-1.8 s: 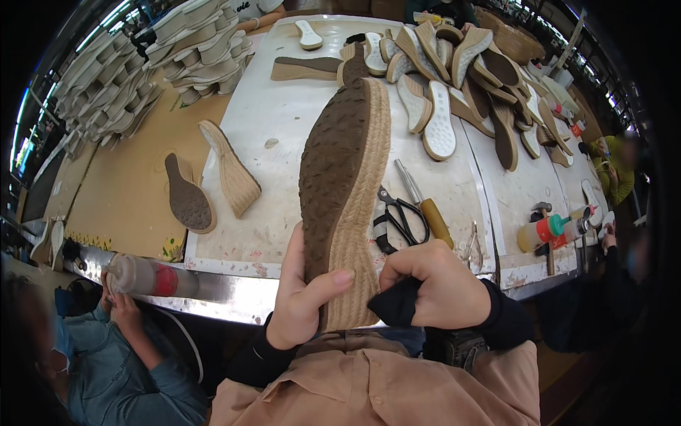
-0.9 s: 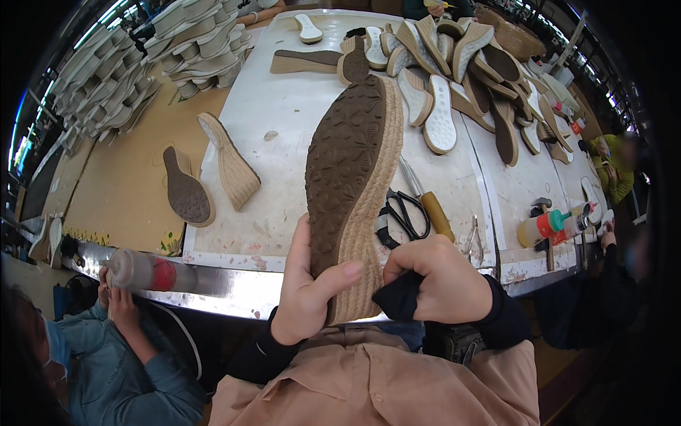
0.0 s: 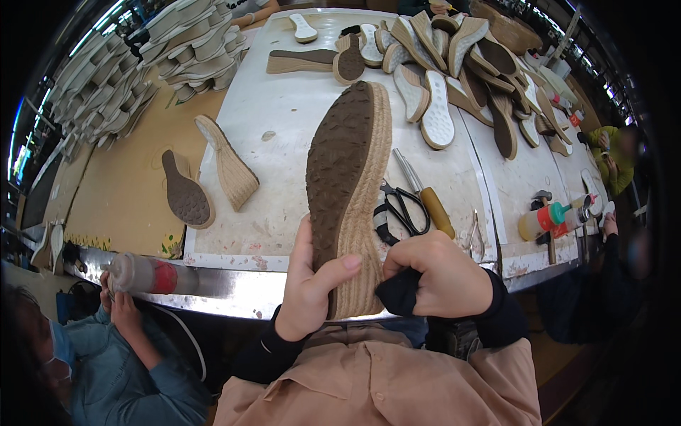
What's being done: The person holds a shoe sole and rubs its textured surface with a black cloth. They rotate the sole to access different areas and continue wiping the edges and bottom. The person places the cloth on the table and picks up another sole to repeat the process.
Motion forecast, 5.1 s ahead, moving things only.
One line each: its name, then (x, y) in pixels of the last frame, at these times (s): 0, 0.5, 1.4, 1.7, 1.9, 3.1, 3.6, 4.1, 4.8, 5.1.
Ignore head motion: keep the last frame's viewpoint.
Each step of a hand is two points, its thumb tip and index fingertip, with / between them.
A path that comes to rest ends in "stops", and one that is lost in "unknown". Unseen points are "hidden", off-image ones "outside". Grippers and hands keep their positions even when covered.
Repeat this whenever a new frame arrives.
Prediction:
jute wedge sole with brown tread: (346, 200) (301, 200) (333, 197) (328, 197) (307, 203) (300, 199) (284, 199) (305, 191) (346, 197) (341, 196)
black cloth: (398, 293) (421, 270) (392, 290) (392, 289) (398, 295) (399, 291) (387, 290) stops
left hand: (350, 258)/(339, 206) (314, 251)/(312, 199) (344, 272)/(323, 212) (338, 270)/(319, 212) (318, 264)/(311, 205) (326, 275)/(305, 215) (331, 281)/(293, 220) (331, 283)/(301, 217) (355, 276)/(328, 210) (349, 274)/(323, 210)
right hand: (394, 286)/(395, 278) (395, 260)/(395, 253) (383, 284)/(383, 285) (382, 283)/(381, 285) (378, 292)/(375, 288) (381, 284)/(376, 280) (375, 275)/(381, 272) (382, 286)/(379, 283) (383, 291)/(385, 291) (385, 289)/(381, 290)

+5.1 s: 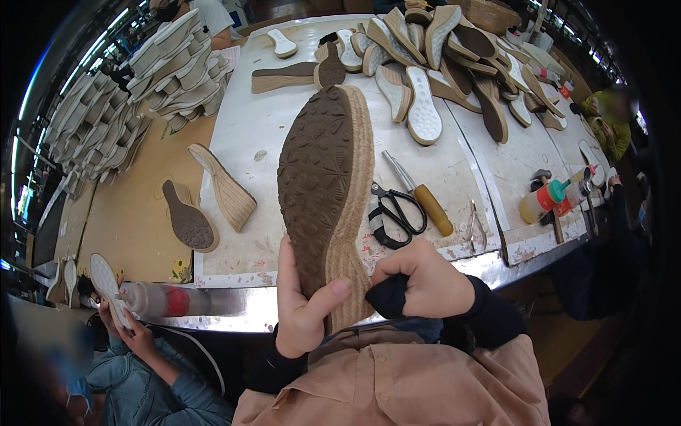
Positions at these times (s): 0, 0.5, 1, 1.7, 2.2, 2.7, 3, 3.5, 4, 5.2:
jute wedge sole with brown tread: (327, 208) (300, 215) (277, 214) (273, 215) (263, 228) (269, 214) (269, 211) (269, 214) (271, 212) (277, 219)
black cloth: (387, 296) (407, 291) (380, 298) (381, 294) (397, 307) (393, 303) (392, 303) (394, 305) (390, 305) (386, 301)
left hand: (341, 282)/(313, 223) (313, 275)/(305, 218) (307, 287)/(278, 220) (306, 285)/(283, 223) (287, 276)/(280, 216) (311, 289)/(270, 222) (316, 291)/(269, 224) (316, 292)/(270, 225) (319, 293)/(270, 227) (318, 289)/(279, 231)
right hand: (381, 292)/(378, 293) (385, 283)/(379, 286) (365, 290)/(368, 286) (364, 282)/(368, 284) (378, 297)/(377, 288) (377, 295)/(376, 295) stops

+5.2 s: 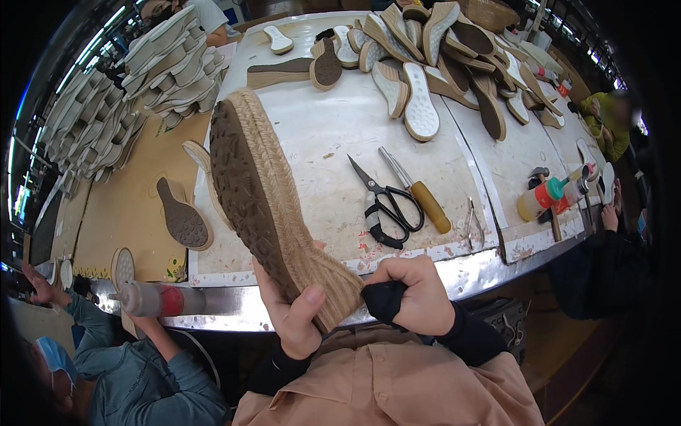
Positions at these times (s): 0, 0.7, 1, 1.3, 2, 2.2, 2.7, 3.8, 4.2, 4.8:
jute wedge sole with brown tread: (271, 216) (295, 226) (288, 235) (279, 263) (300, 219) (299, 219) (301, 215) (322, 204) stops
black cloth: (383, 299) (390, 312) (387, 316) (402, 325) (380, 283) (376, 285) (378, 286) (382, 285) stops
left hand: (314, 287)/(274, 228) (319, 289)/(302, 241) (321, 300)/(294, 248) (301, 305)/(287, 249) (313, 242)/(307, 212) (315, 247)/(308, 218) (328, 254)/(312, 222) (343, 252)/(324, 214) stops
right hand: (373, 293)/(372, 294) (378, 306)/(377, 309) (378, 307)/(376, 310) (387, 312)/(377, 308) (368, 268)/(366, 263) (362, 270)/(362, 264) (366, 271)/(367, 266) (371, 272)/(373, 259) (371, 273)/(372, 262) (372, 271)/(374, 265)

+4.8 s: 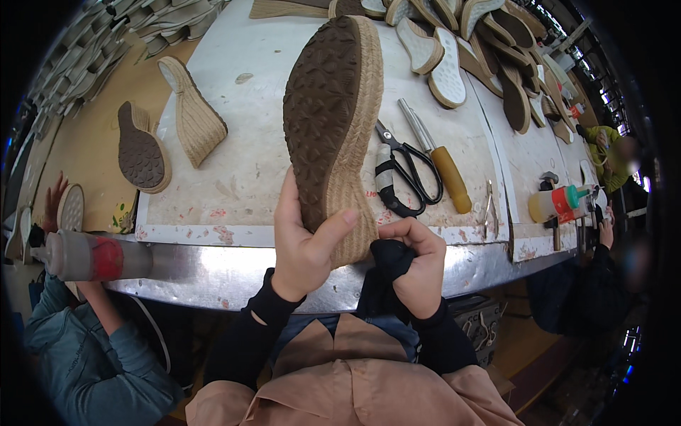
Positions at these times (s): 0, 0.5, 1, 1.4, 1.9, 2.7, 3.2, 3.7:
jute wedge sole with brown tread: (332, 142) (333, 140) (333, 141) (333, 140) (332, 139) (325, 142) (250, 174) (235, 201)
black cloth: (388, 266) (386, 267) (388, 266) (387, 265) (385, 264) (384, 262) (395, 284) (393, 319)
left hand: (353, 211)/(330, 155) (353, 212)/(329, 156) (355, 210)/(331, 154) (355, 209)/(330, 156) (352, 209)/(329, 155) (347, 209)/(324, 156) (285, 227)/(279, 158) (303, 291)/(260, 178)
right hand: (376, 245)/(379, 238) (377, 244)/(378, 236) (379, 244)/(378, 235) (379, 243)/(377, 235) (375, 244)/(376, 234) (374, 244)/(373, 233) (388, 250)/(379, 242) (371, 302)/(370, 292)

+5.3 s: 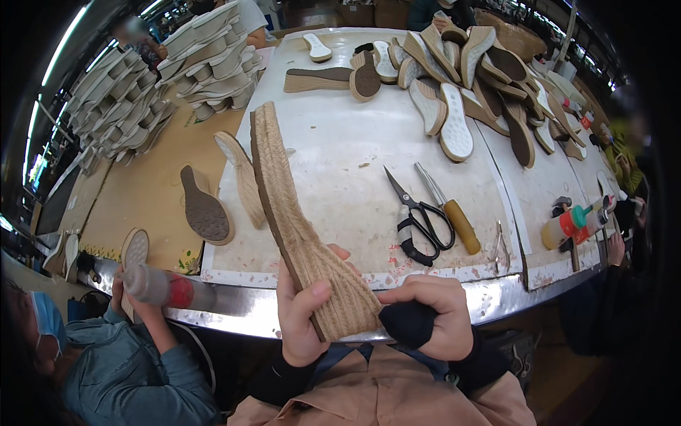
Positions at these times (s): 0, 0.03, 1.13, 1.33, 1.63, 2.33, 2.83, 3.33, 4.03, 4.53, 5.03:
jute wedge sole with brown tread: (296, 232) (297, 232) (329, 224) (333, 217) (336, 218) (336, 214) (321, 227) (326, 232) (329, 233) (324, 228) (320, 235)
black cloth: (406, 323) (405, 322) (406, 306) (401, 306) (404, 307) (405, 308) (420, 307) (399, 308) (417, 313) (400, 309) (409, 315)
left hand: (323, 284)/(309, 226) (324, 285)/(309, 226) (345, 285)/(328, 232) (355, 291)/(331, 238) (360, 292)/(331, 240) (363, 294)/(333, 241) (342, 284)/(329, 233) (341, 288)/(328, 234) (345, 290)/(332, 236) (347, 293)/(324, 235) (345, 292)/(331, 238)
right hand: (389, 314)/(383, 301) (388, 313)/(383, 302) (392, 295)/(389, 294) (387, 296)/(390, 297) (392, 296)/(391, 296) (391, 293)/(389, 295) (408, 287)/(396, 284) (380, 297)/(377, 291) (401, 299)/(390, 289) (385, 296)/(377, 290) (391, 299)/(383, 292)

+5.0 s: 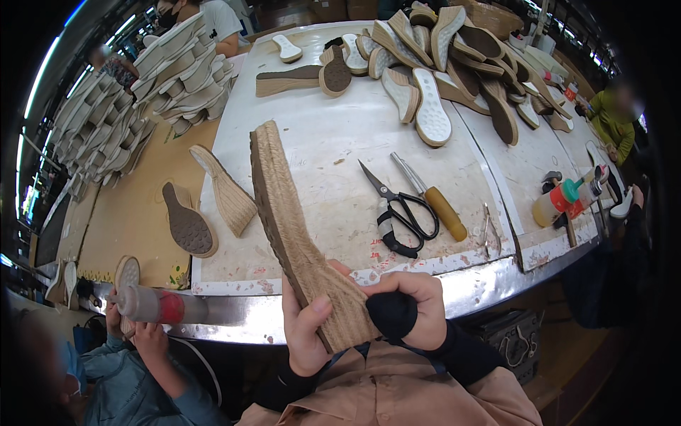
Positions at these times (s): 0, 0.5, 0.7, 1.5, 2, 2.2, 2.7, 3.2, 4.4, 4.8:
jute wedge sole with brown tread: (293, 243) (298, 238) (304, 240) (297, 237) (247, 250) (248, 252) (264, 242) (270, 258) (295, 256) (318, 279)
black cloth: (392, 315) (396, 316) (390, 308) (393, 321) (398, 311) (396, 308) (348, 306) (339, 202) (329, 202) (329, 202)
left hand: (321, 298)/(307, 244) (323, 295)/(308, 240) (325, 296)/(310, 243) (324, 296)/(304, 238) (273, 292)/(265, 233) (271, 299)/(270, 239) (269, 289)/(271, 244) (256, 288)/(283, 249) (296, 293)/(304, 257) (311, 299)/(328, 274)
right hand: (371, 301)/(363, 294) (376, 304)/(369, 295) (371, 296)/(368, 294) (374, 307)/(377, 304) (388, 294)/(388, 298) (375, 293)/(372, 290) (343, 289)/(345, 285) (341, 173)/(335, 157) (319, 270)/(322, 268) (344, 281)/(340, 281)

